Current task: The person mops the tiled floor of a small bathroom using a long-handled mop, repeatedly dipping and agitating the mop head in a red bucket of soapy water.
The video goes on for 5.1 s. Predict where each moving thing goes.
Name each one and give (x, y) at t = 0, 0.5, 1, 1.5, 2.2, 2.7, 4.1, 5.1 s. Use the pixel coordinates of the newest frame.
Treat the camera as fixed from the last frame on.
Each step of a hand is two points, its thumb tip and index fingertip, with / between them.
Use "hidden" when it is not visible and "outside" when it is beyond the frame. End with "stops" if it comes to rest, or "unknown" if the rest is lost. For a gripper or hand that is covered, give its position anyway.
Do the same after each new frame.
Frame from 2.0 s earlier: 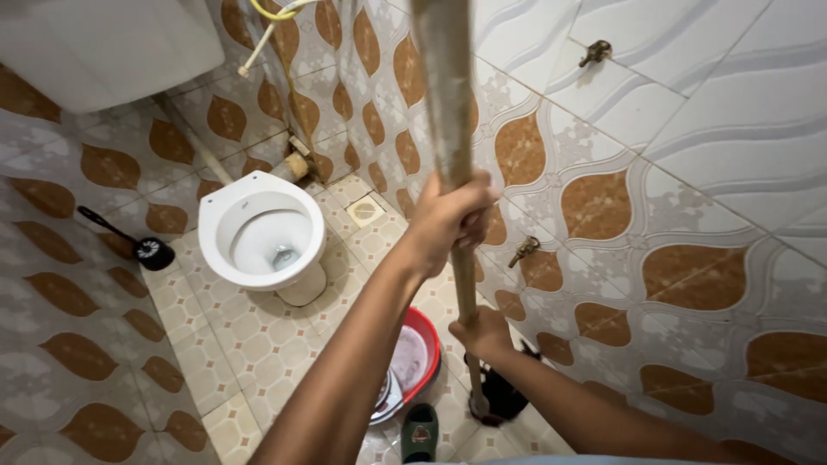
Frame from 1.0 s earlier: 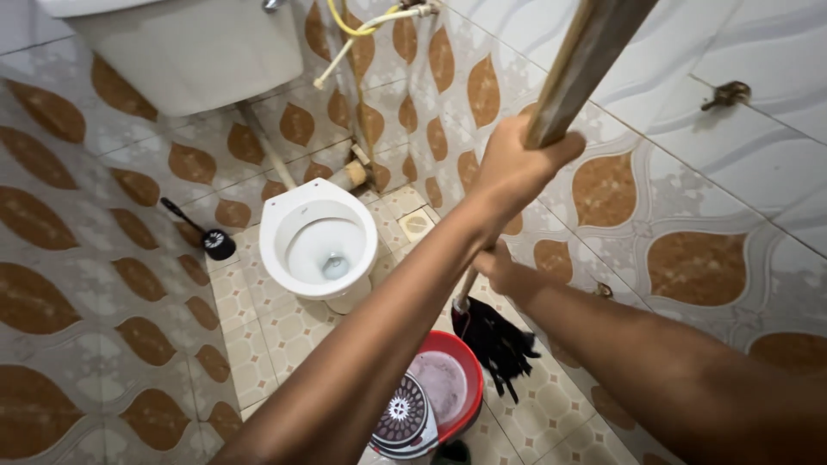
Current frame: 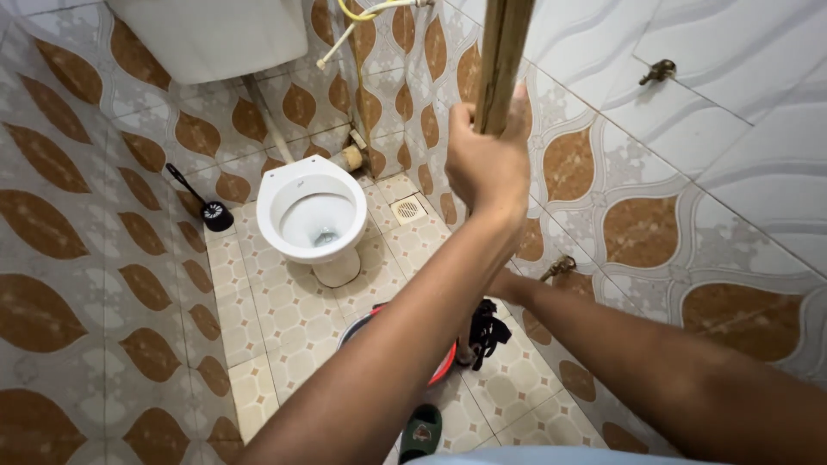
wooden-handled mop with black strands: (482, 220) (489, 282) (521, 312) (549, 323) (532, 254) (491, 231) (500, 315) (572, 317)
left hand: (521, 90)/(506, 130) (514, 170)/(511, 199) (545, 235)/(537, 254) (592, 275)/(579, 286) (596, 182)/(582, 191) (556, 161)/(543, 171) (512, 214)/(495, 221) (623, 318)/(612, 312)
right hand: (452, 285)/(447, 254) (476, 346)/(480, 341) (526, 410)/(528, 411) (532, 431)/(538, 443) (493, 291)/(495, 298) (455, 268)/(447, 253) (490, 379)/(498, 384) (568, 443)/(571, 443)

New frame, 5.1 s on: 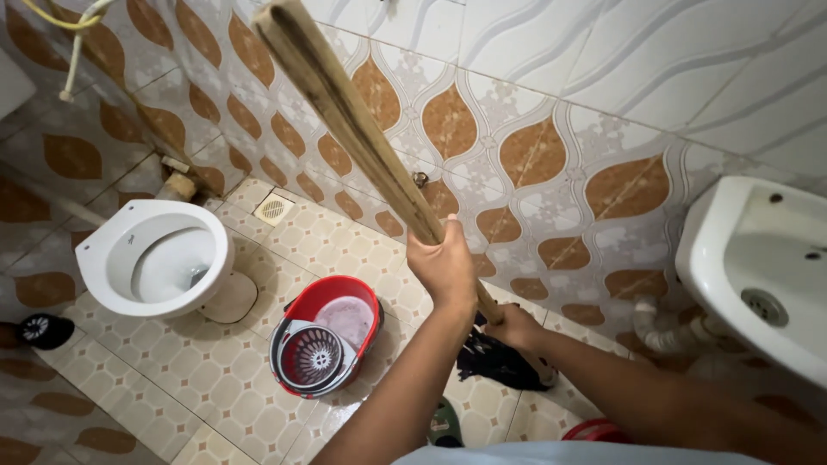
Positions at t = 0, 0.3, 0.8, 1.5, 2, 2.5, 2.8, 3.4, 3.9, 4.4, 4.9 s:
wooden-handled mop with black strands: (433, 235) (441, 243) (430, 243) (401, 244) (398, 222) (372, 176) (334, 158) (279, 169) (260, 134) (245, 137) (194, 137)
left hand: (452, 217)/(443, 216) (467, 235)/(456, 245) (454, 245)/(445, 250) (431, 245)/(414, 247) (423, 300)/(414, 272) (406, 247)/(397, 239) (357, 192)/(346, 185) outside/(210, 22) outside outside outside
right hand: (486, 331)/(489, 330) (481, 335)/(486, 329) (466, 345)/(475, 337) (419, 303)/(429, 308) (378, 245)/(389, 253) (323, 162)/(336, 177) (249, 72)/(279, 82) (281, 196)/(276, 176) (254, 164)/(260, 155) (239, 163)/(248, 151) (194, 157)/(195, 140)

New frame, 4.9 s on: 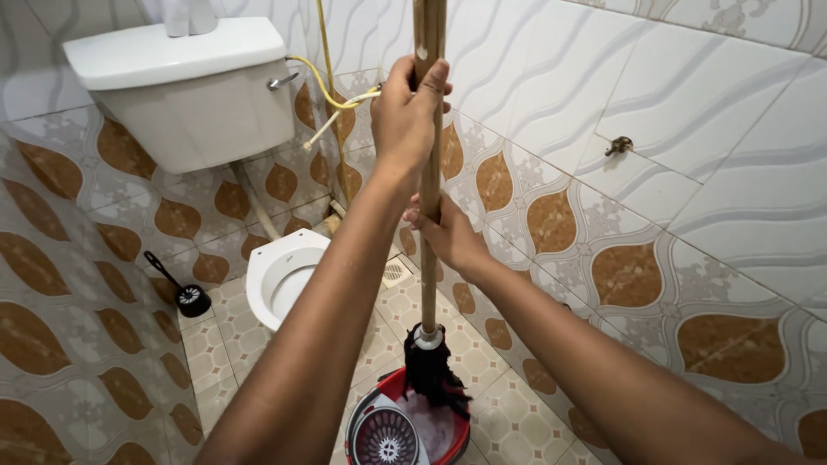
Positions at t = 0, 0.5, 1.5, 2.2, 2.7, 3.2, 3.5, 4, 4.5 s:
wooden-handled mop with black strands: (429, 204) (425, 228) (438, 250) (438, 257) (442, 254) (411, 243) (407, 237) (382, 249) (346, 256)
left hand: (447, 63)/(443, 74) (437, 148)/(442, 160) (441, 268)/(439, 264) (444, 273)/(440, 264) (448, 281)/(436, 267) (423, 329)/(412, 315) (422, 286)/(415, 278) (400, 178)/(392, 182) (343, 78)/(337, 102)
right hand: (412, 216)/(416, 203) (406, 257)/(416, 253) (427, 303)/(426, 288) (433, 318)/(430, 305) (431, 290)/(429, 288) (391, 253)/(407, 257) (388, 187)/(399, 208) (413, 281)/(390, 255) (349, 308)/(334, 283)

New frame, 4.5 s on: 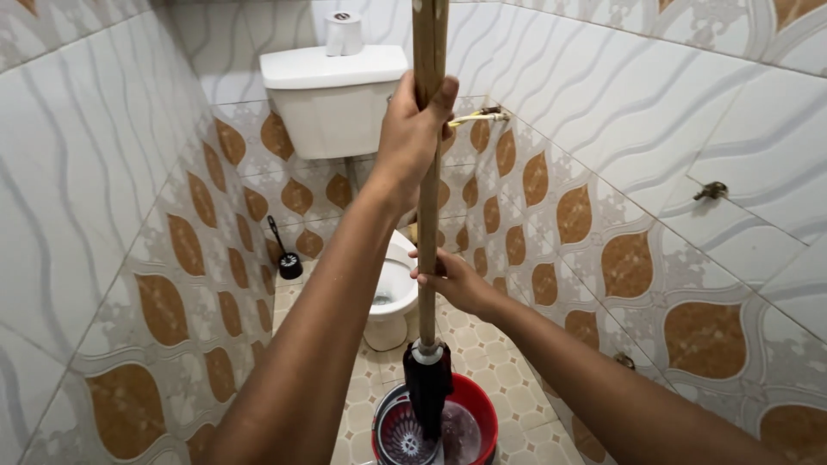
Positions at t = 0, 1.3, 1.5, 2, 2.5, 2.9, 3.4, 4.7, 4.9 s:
wooden-handled mop with black strands: (428, 226) (424, 261) (420, 266) (414, 261) (424, 262) stops
left hand: (456, 83)/(447, 103) (444, 218)/(448, 220) (441, 237)/(441, 235) (435, 252)/(428, 261) (437, 219)/(420, 228) (443, 246)/(435, 255) (441, 212)/(431, 222) (447, 181)/(432, 199) (452, 180)/(442, 205)
right hand: (419, 277)/(411, 256) (406, 332)/(410, 322) (405, 328)/(402, 312) (407, 325)/(407, 317) (404, 323)/(422, 321) (400, 307)/(402, 296) (393, 295)/(396, 298) (391, 266)/(395, 274) (394, 271)/(398, 285)

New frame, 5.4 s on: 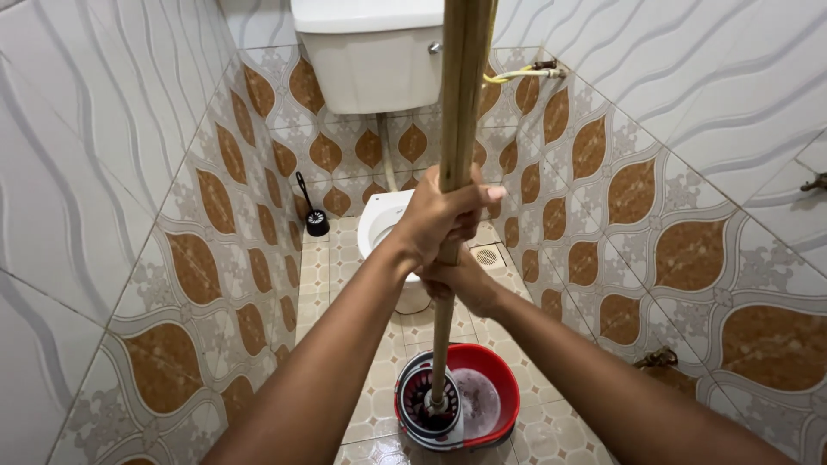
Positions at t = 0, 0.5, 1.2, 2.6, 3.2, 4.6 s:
wooden-handled mop with black strands: (450, 239) (454, 241) (468, 242) (427, 239) (449, 239) (458, 242)
left hand: (501, 195)/(472, 201) (500, 205)/(474, 213) (503, 197)/(489, 204) (450, 163)/(437, 179) (487, 171)/(475, 183) (515, 169)/(500, 180)
right hand: (421, 271)/(425, 269) (425, 263)/(432, 270) (435, 263)/(440, 272) (400, 253)/(405, 254) (430, 250)/(428, 243) (424, 260)/(433, 265)

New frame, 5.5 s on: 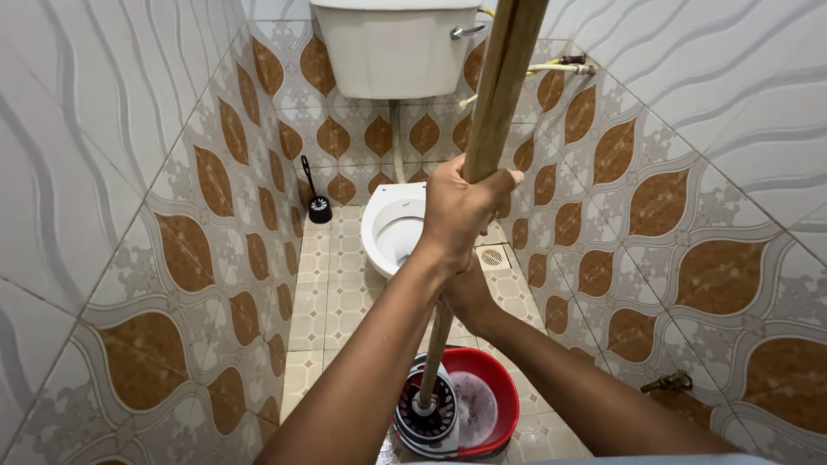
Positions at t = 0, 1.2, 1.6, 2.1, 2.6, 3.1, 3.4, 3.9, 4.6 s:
wooden-handled mop with black strands: (460, 252) (446, 236) (455, 245) (463, 249) (465, 243) (455, 239) (457, 231) (453, 232) (457, 223)
left hand: (516, 176)/(497, 187) (496, 158)/(477, 167) (504, 130)/(466, 149) (534, 151)/(513, 172) (532, 162)/(501, 179) (518, 157)/(487, 169) (516, 156)/(489, 170) (513, 152)/(486, 165) (511, 164)/(481, 173)
right hand: (424, 268)/(431, 271) (414, 256)/(418, 271) (421, 255)/(426, 264) (434, 277)/(428, 262) (430, 250)/(434, 258) (422, 249)/(430, 264) (420, 247)/(425, 255) (419, 251)/(424, 263) (425, 264)/(431, 270)

